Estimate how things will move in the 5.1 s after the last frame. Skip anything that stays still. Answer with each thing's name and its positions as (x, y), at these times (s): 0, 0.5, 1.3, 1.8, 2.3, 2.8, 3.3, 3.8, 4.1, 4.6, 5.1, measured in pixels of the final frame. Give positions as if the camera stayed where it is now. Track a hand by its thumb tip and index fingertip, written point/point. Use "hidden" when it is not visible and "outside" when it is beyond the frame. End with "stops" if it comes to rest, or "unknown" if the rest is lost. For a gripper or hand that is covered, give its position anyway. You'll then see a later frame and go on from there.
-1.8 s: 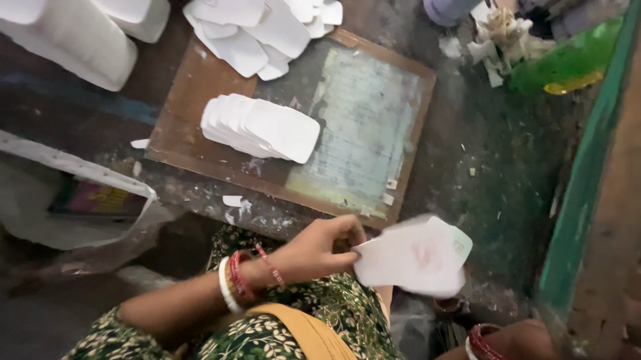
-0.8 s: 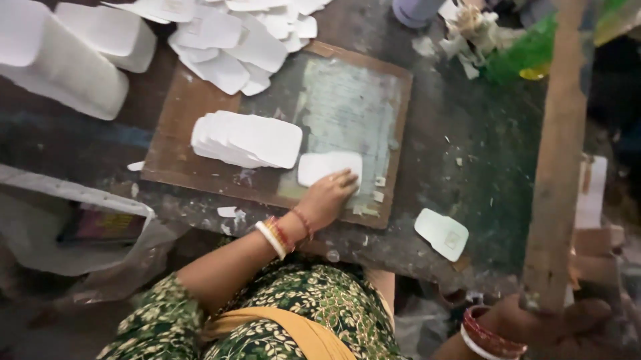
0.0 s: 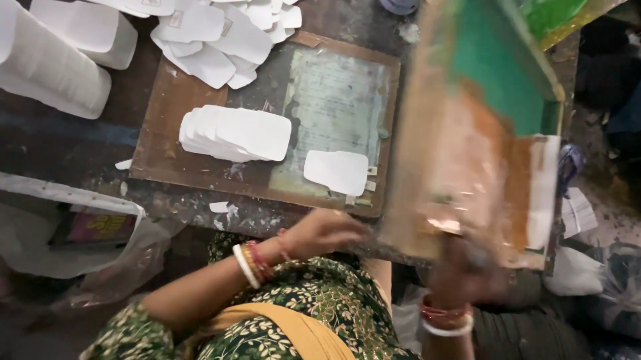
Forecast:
wooden screen printing frame with green mesh: (481, 135) (434, 150) (480, 121) (523, 140) (527, 140) (530, 137) (513, 125) (434, 153) (434, 147) (470, 134) (486, 134)
small squeegee: (456, 228) (352, 189) (475, 228) (559, 241) (560, 241) (557, 236) (523, 220) (356, 147) (347, 204) (448, 227) (485, 232)
white shaped card: (337, 171) (337, 171) (307, 177) (242, 12) hidden hidden hidden hidden hidden hidden hidden
white shaped card: (258, 134) (258, 134) (258, 134) (258, 134) (249, 136) (333, 153) (314, 169) (314, 169) (314, 169) (332, 178) hidden
left hand: (352, 235)/(360, 231) (322, 227)/(298, 218) (330, 181)/(328, 170) (275, 114)/(265, 103) (275, 166)/(274, 159) (348, 184)/(359, 175) (351, 211)/(363, 207) (319, 229)/(300, 220) (319, 230)/(301, 218) (314, 161)/(312, 151) (252, 138)/(246, 110)
right hand: (466, 238)/(473, 236) (358, 194)/(363, 189) (459, 260)/(470, 252) (554, 286)/(573, 277) (557, 278)/(587, 283) (572, 270)/(581, 271) (528, 257)/(542, 252) (361, 167)/(354, 154) (354, 224)/(344, 209) (453, 246)/(465, 242) unknown

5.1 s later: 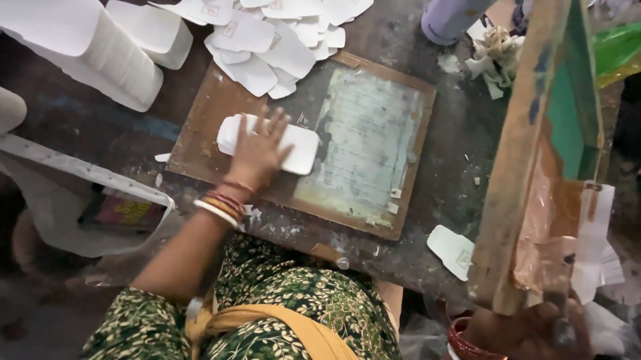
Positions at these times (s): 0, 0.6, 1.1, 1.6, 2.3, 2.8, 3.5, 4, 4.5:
wooden screen printing frame with green mesh: (531, 161) (554, 163) (556, 162) (562, 164) (465, 176) (459, 166) (557, 168) (563, 175) (559, 167)
small squeegee: (520, 260) (580, 274) (581, 266) (590, 268) (392, 211) (372, 217) (586, 284) (589, 288) (582, 278)
white shaped card: (290, 147) (350, 173) (347, 172) (359, 177) (338, 178) (338, 178) (355, 117) hidden hidden
white shaped card: hidden (331, 152) (331, 152) (331, 152) (331, 152) (331, 152) (331, 152) (334, 153) (355, 173)
left hand: (291, 142)/(289, 115) (356, 215)/(365, 203) (362, 197)/(364, 188) (371, 207)/(382, 198) (350, 237)/(335, 226) (341, 235)/(323, 219) (334, 129)/(328, 124) (353, 183)/(352, 177) (366, 209)/(378, 200)

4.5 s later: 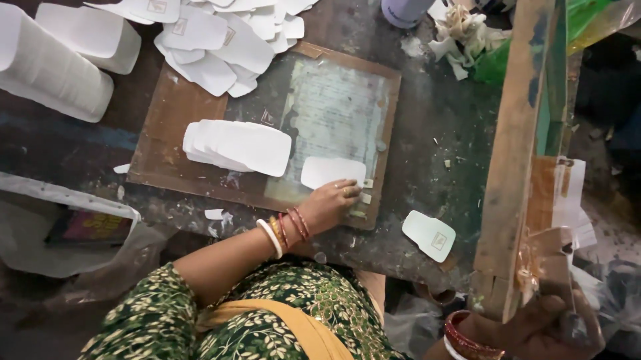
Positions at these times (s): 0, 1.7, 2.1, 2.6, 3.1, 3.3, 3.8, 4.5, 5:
wooden screen printing frame with green mesh: (528, 155) hidden (540, 149) (518, 153) (532, 160) (480, 138) (435, 156) (434, 160) (449, 145)
small squeegee: (554, 260) hidden (565, 258) (543, 256) (555, 251) (447, 232) (390, 190) (358, 158) (413, 230)
white shaped card: (334, 173) (334, 186) hidden hidden hidden hidden hidden hidden hidden
white shaped card: (258, 148) (258, 148) (258, 148) (315, 176) (340, 173) (326, 160) stops
left hand: (348, 206)/(359, 196) (325, 175)/(319, 160) (261, 123)/(248, 109) (336, 204)/(346, 192) (351, 208)/(364, 200) (351, 233)/(359, 231) (318, 233)/(305, 225) (323, 235)/(302, 225) (344, 244)/(336, 228)

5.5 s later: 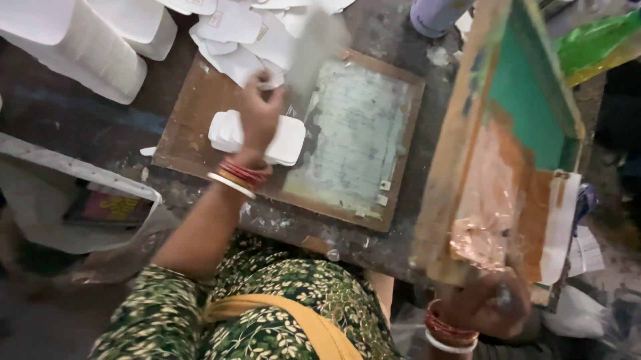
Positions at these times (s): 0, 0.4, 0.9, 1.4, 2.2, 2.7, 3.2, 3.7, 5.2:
wooden screen printing frame with green mesh: (506, 150) (526, 159) (530, 162) (538, 163) (539, 162) (450, 167) (449, 167) (524, 153) (535, 169)
small squeegee: (491, 258) (543, 270) (541, 272) (548, 271) (550, 270) (375, 213) (358, 214) (542, 267) (557, 267)
white shaped card: (280, 138) (275, 133) (305, 159) (316, 154) (358, 175) (353, 177) (348, 179) (343, 181) (195, 32)
white shaped card: hidden hidden hidden (301, 162) (302, 159) (302, 159) (302, 159) (302, 159) (349, 173)
left hand: (297, 102)/(286, 90) (293, 156)/(293, 149) (325, 181)/(322, 178) (338, 175)/(333, 171) (365, 206)/(375, 201) (335, 235)/(320, 230) (330, 239)/(313, 225) (339, 168)/(333, 165) (359, 208)/(369, 204)
right hand: (488, 275)/(502, 273) (537, 303)/(554, 301) (537, 303)/(552, 304) (543, 300)/(561, 298) (549, 300)/(565, 300) (381, 218)/(381, 206) (364, 236)/(357, 220) (516, 300)/(542, 295) (560, 305)/(583, 304)

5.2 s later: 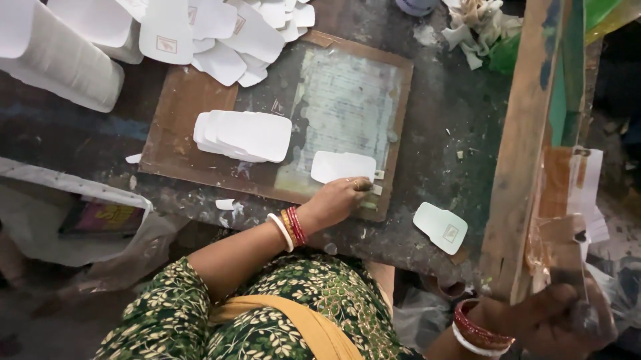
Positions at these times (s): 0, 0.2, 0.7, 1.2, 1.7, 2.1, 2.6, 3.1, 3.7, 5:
wooden screen printing frame with green mesh: (538, 150) (524, 134) (458, 155) (459, 147) (529, 136) (539, 145) (534, 143) (528, 132) (451, 158) (545, 144)
small squeegee: (564, 250) (540, 236) (375, 156) (379, 211) (545, 250) (553, 260) (546, 247) (533, 233) (373, 146) (575, 258)
white shaped card: (260, 135) (260, 135) (260, 135) (260, 135) (260, 135) (260, 136) (340, 152) (345, 168) (250, 1) (250, 1)
left hand: (359, 199)/(369, 194) (360, 212)/(364, 208) (336, 232)/(316, 219) (339, 241)/(327, 230) (330, 148)/(326, 144) (286, 167)/(284, 155) (357, 183)/(366, 174) (359, 202)/(372, 198) (329, 232)/(311, 219) (281, 169)/(277, 150)
right hand: (568, 290)/(592, 287) (541, 274)/(555, 271) (379, 165)/(381, 160) (379, 233)/(382, 221) (524, 257)/(551, 279) (536, 264)/(554, 295) (546, 290)/(564, 284) (541, 267)/(555, 265) (375, 165)/(371, 156) (562, 276)/(566, 272)

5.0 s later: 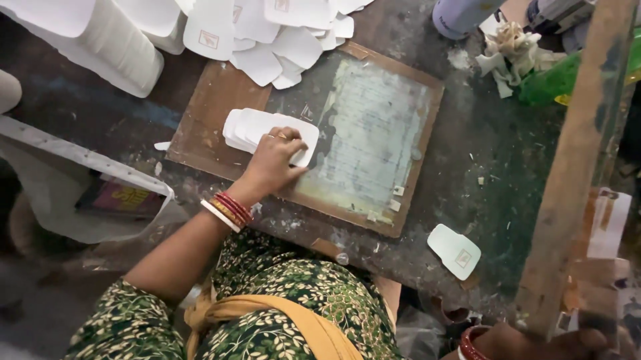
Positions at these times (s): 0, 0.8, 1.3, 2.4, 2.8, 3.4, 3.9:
wooden screen printing frame with green mesh: (581, 175) (585, 175) (481, 171) (519, 159) (579, 163) (581, 168) (574, 163)
small squeegee: (601, 295) (599, 283) (442, 217) (478, 259) (590, 283) (594, 290) (589, 276)
white shaped card: (288, 138) (369, 170) (357, 172) (357, 172) (364, 155) hidden hidden
white shaped card: hidden (280, 128) (280, 128) (280, 128) (280, 128) (304, 144) (374, 157)
left hand: (305, 168)/(303, 149) (378, 203)/(390, 193) (353, 225)/(339, 223) (376, 225)/(381, 203) (346, 125)/(343, 121) (323, 165)/(321, 163) (380, 193)/(392, 180)
right hand: (586, 312)/(590, 308) (610, 327)/(619, 323) (447, 228)/(455, 228) (452, 252)/(466, 248) (574, 322)/(602, 314) (569, 320)/(591, 309) (591, 312)/(608, 308)

